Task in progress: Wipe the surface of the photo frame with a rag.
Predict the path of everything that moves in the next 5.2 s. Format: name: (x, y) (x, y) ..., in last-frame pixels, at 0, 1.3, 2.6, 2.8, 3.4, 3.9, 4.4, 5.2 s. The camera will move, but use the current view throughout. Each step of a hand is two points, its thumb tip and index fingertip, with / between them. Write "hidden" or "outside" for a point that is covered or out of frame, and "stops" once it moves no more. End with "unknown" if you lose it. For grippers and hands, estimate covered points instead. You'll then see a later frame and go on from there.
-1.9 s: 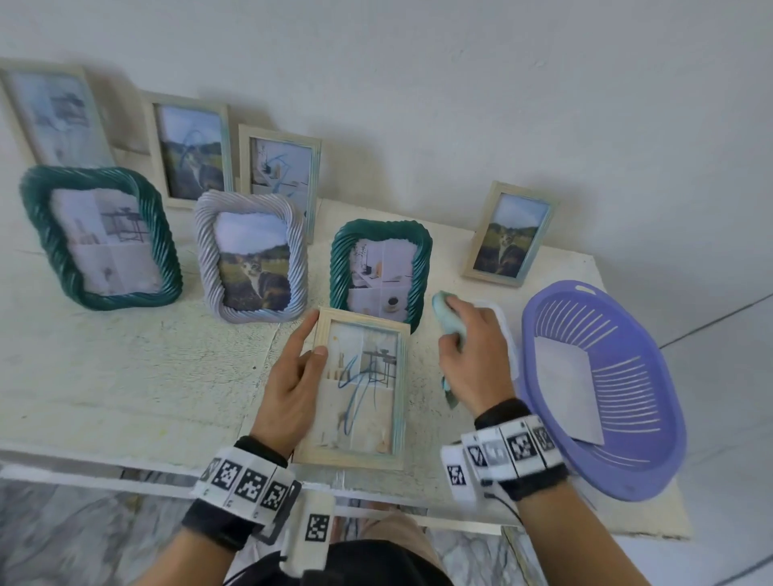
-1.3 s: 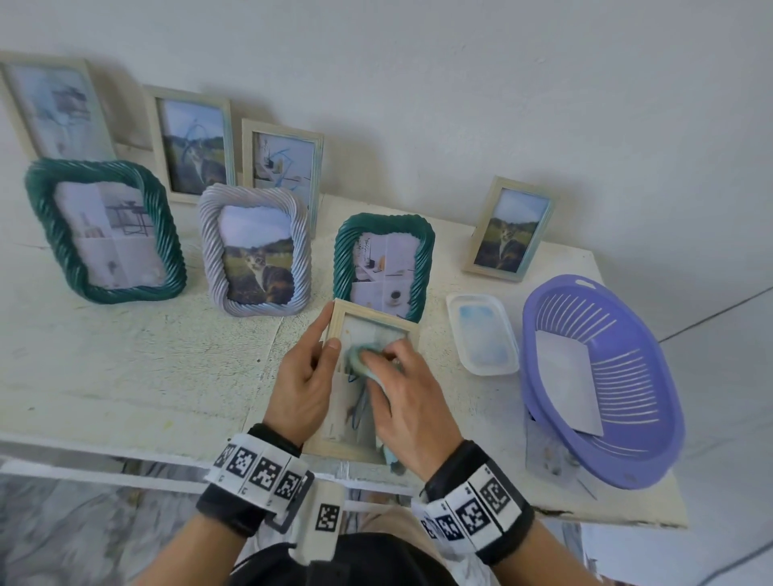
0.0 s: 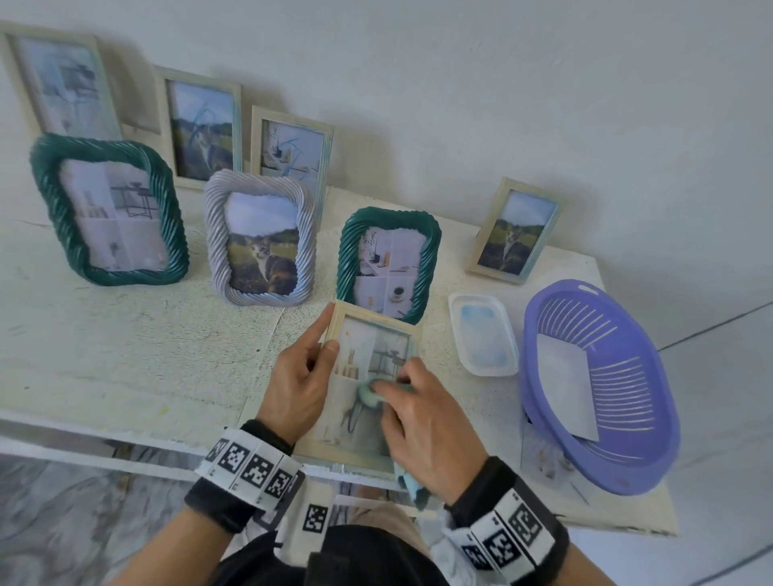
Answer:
wooden frame with furniture collage: (359, 387) (360, 380) (367, 379) (366, 374) (365, 363) (368, 364) (362, 366) (338, 369)
blue-green rag: (372, 394) (354, 415) (355, 423) (383, 349) (338, 408) (384, 388) (390, 361) (450, 352)
left hand: (331, 339)/(327, 299) (331, 334)/(329, 295) (335, 333)/(331, 295) (341, 326)/(339, 284) (332, 320)/(332, 281) (335, 321)/(329, 283) (336, 316)/(338, 278) (309, 319)/(306, 282)
right hand: (380, 404)/(368, 388) (367, 430)/(356, 416) (366, 440)/(356, 432) (396, 358)/(389, 349) (354, 422)/(331, 410) (400, 404)/(396, 396) (389, 317)/(391, 315) (446, 316)/(440, 307)

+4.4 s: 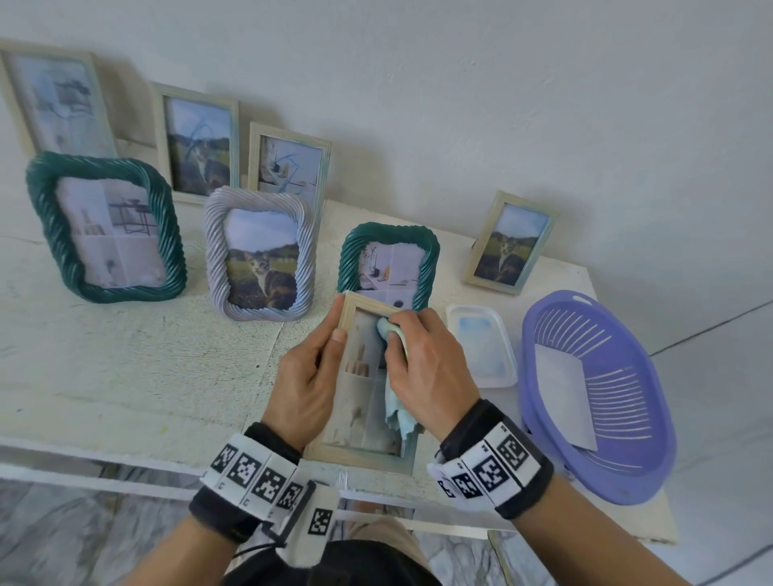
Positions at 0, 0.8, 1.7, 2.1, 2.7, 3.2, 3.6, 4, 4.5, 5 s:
wooden frame with furniture collage: (366, 382) (341, 385) (373, 374) (405, 376) (427, 368) (502, 371) (547, 160) (466, 135) (417, 198) (416, 208)
blue-green rag: (394, 377) (452, 366) (478, 341) stops
left hand: (339, 332)/(340, 294) (311, 336)/(308, 298) (332, 326)/(332, 310) (417, 358)/(379, 318) (452, 339)/(414, 313) (414, 266)/(475, 311) (468, 54)/(490, 125) (436, 68)/(444, 106) (396, 153)/(396, 175) (396, 159)/(398, 174)
right hand: (392, 332)/(393, 330) (448, 331)/(442, 322) (437, 352)/(411, 354) (442, 378)/(426, 343) (456, 372)/(458, 377) (553, 327)/(501, 339) (583, 153)/(571, 139) (500, 133)/(495, 132) (450, 194)/(445, 199) (450, 200)/(447, 202)

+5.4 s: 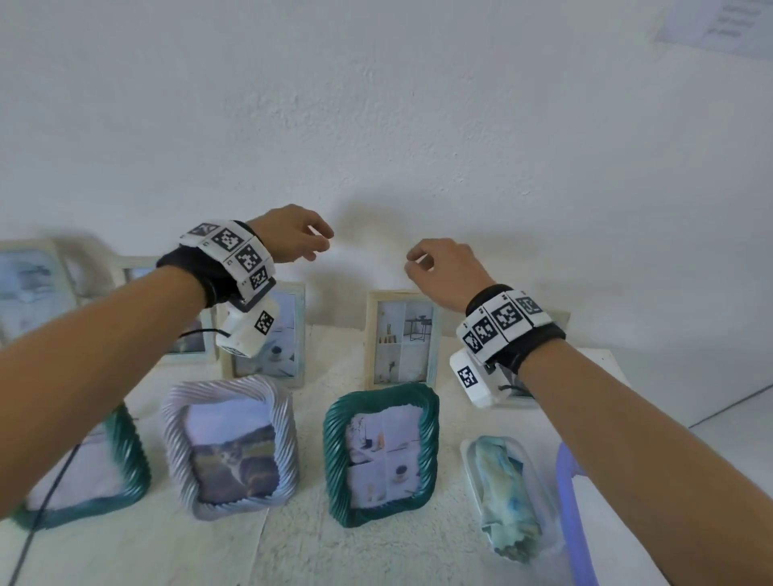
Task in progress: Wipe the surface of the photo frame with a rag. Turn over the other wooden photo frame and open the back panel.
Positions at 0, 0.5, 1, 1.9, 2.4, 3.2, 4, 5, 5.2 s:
wooden frame with scribbled glass: (271, 337) (253, 333) (243, 277) outside outside outside outside outside outside
still-life collage photo: (271, 337) (257, 333) (256, 277) outside hidden hidden hidden hidden hidden
left hand: (328, 243)/(333, 237) (232, 290)/(248, 275) (232, 217)/(244, 216) outside/(347, 471) outside/(358, 533) outside outside stops
right hand: (408, 261)/(407, 259) (297, 296)/(306, 282) (308, 220)/(317, 223) (440, 563)/(409, 537) (467, 585)/outside outside outside/(424, 567) outside outside

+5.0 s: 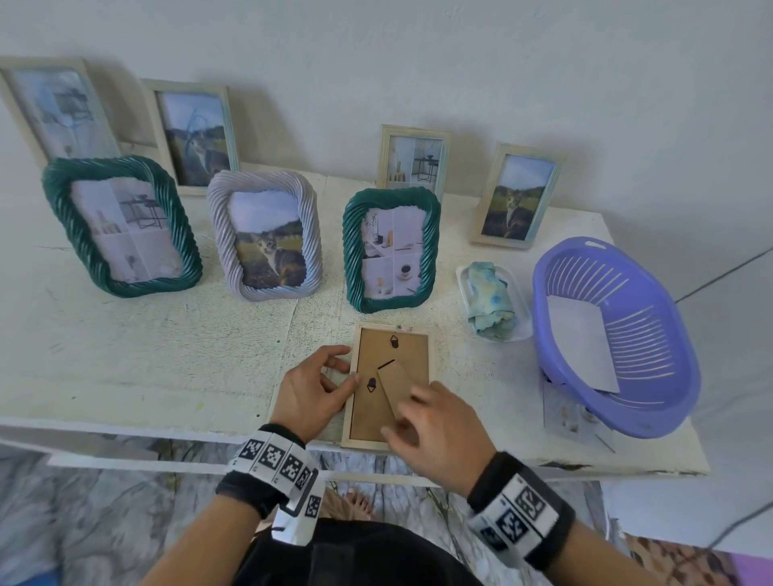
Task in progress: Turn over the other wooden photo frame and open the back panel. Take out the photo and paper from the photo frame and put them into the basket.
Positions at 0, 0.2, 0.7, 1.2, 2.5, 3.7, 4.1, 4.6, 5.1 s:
wooden frame with scribbled glass: (388, 387) (388, 387) (388, 387) (380, 386) (385, 388) (408, 378) stops
brown back panel with stand: (389, 387) (389, 387) (390, 387) (414, 379) (490, 410) stops
still-life collage photo: hidden hidden hidden (367, 385) (381, 384) (402, 359) (456, 382) (549, 461) (573, 414)
left hand: (357, 376)/(351, 352) (357, 377)/(351, 353) (356, 375)/(352, 353) (354, 374)/(350, 350) (352, 379)/(349, 349) (388, 328)/(420, 341) (447, 367)/(457, 352) (551, 381)/(565, 347) (566, 360)/(565, 337)
right hand: (382, 426)/(405, 433) (381, 453)/(402, 452) (383, 424)/(396, 408) (409, 406)/(417, 388) (353, 435)/(384, 344) (423, 372)/(419, 346) (493, 422)/(489, 423) (592, 509)/(583, 503) (616, 432)/(619, 439)

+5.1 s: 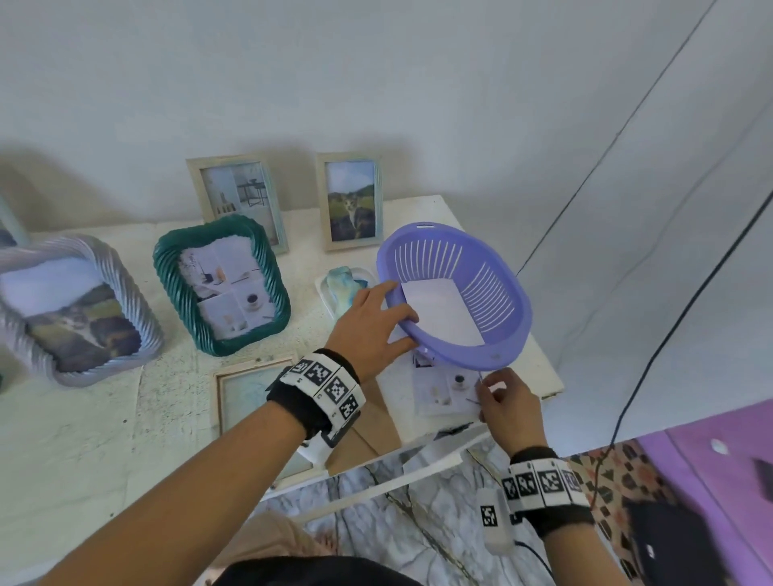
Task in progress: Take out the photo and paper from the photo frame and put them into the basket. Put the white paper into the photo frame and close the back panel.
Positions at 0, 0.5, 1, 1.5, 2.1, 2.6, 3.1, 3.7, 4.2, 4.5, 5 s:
wooden frame with scribbled glass: (256, 405) (256, 405) (256, 405) (256, 405) (256, 405) (253, 432) stops
brown back panel with stand: (366, 429) (366, 429) (366, 429) (366, 429) (366, 429) (366, 429) (366, 429) (332, 413) (301, 409) (243, 430) (239, 432)
white-backed paper with cat photo: (442, 312) (442, 312) (442, 321) (440, 316) (327, 282) (237, 409) (180, 444) (112, 464) (112, 464) (112, 464) hidden
purple plastic basket: (454, 295) (456, 304) (451, 307) (447, 306) (434, 313) stops
left hand: (416, 338)/(413, 317) (422, 358)/(417, 331) (419, 353)/(412, 332) (420, 351)/(415, 329) (329, 292)/(335, 290) (210, 406)/(206, 391) (204, 443)/(210, 415) (210, 448)/(213, 416) stops
right hand: (482, 384)/(486, 389) (547, 338)/(551, 350) (419, 304)/(421, 274) (432, 284)/(426, 255) (364, 224)/(349, 206) (317, 392)/(310, 386) (283, 410)/(290, 398) (337, 413)/(355, 385) (313, 411)/(332, 392) (253, 427)/(278, 397) (283, 410)/(281, 396)

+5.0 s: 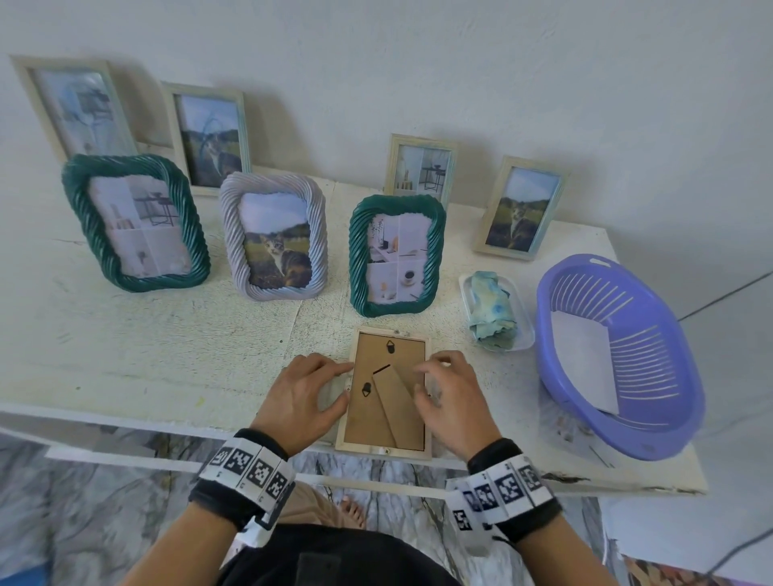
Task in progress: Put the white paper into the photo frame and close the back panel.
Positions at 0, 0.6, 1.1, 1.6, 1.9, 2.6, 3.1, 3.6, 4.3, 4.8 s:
blue-green rag: (492, 311) (492, 311) (492, 311) (492, 311) (492, 311) (492, 311) (492, 311) (492, 311) (492, 311) (483, 295)
wooden frame with scribbled glass: (386, 393) (387, 392) (388, 393) (387, 393) (387, 392) (387, 392) (388, 392) (391, 384) (463, 389) (407, 360)
white-backed paper with cat photo: hidden hidden hidden hidden hidden hidden hidden hidden (466, 383) (416, 356)
left hand: (348, 393)/(352, 368) (349, 392)/(354, 379) (350, 393)/(367, 387) (350, 408)/(359, 349) (349, 406)/(362, 347) (353, 438)/(359, 350) (357, 438)/(360, 348) (373, 356)/(365, 327) (412, 352)/(412, 329) (372, 322)/(370, 282)
right hand: (412, 387)/(411, 373) (428, 408)/(425, 396) (415, 395)/(429, 395) (411, 355)/(409, 325) (415, 362)/(403, 332) (378, 461)/(394, 370) (380, 429)/(395, 370) (398, 394)/(412, 352) (493, 377)/(490, 353) (478, 302)/(483, 281)

